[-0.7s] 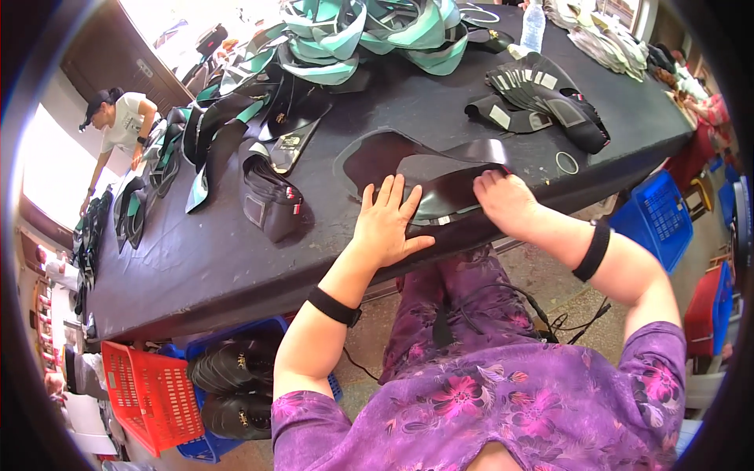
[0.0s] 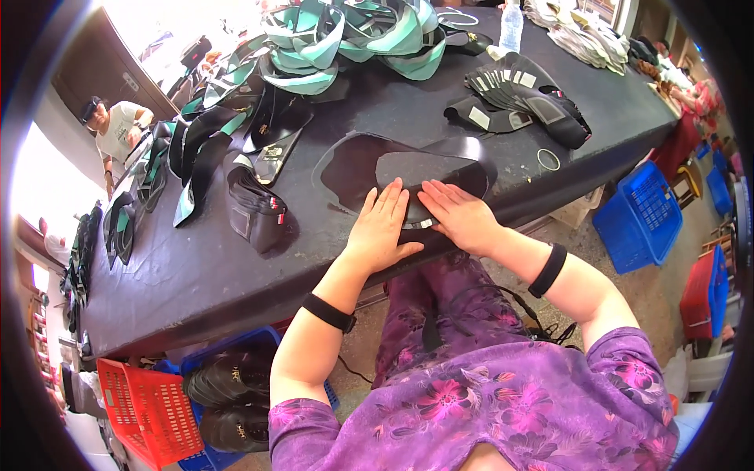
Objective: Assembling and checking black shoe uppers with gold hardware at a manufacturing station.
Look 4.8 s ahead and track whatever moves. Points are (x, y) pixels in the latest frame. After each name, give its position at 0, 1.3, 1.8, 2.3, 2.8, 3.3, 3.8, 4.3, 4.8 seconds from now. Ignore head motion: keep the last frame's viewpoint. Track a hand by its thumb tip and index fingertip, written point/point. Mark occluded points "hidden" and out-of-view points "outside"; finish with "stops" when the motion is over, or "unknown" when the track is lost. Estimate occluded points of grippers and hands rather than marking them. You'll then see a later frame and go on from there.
black shoe upper with gold buckle: (406, 177) (479, 236) (339, 257) (220, 218) (147, 252) (165, 259) stops
black shoe upper with gold buckle and teal lining: (278, 118) (278, 118) (278, 118) (278, 118) (278, 118) (278, 118) (323, 20) (403, 149) (409, 149)
left hand: (418, 246)/(408, 190) (377, 236)/(368, 211) (303, 186)/(288, 178) (360, 271)/(328, 265) (177, 287)/(168, 279) (195, 282)/(175, 261) (295, 238)/(276, 213) (336, 248)/(324, 213) (370, 245)/(363, 206)
right hand: (436, 229)/(424, 195) (559, 215)/(552, 237) (429, 198)/(442, 231) (312, 193)/(302, 217) (419, 82)/(410, 72) (317, 111)/(311, 102) (371, 8)/(373, 1) (380, 96)/(373, 82) (525, 110)/(525, 90)

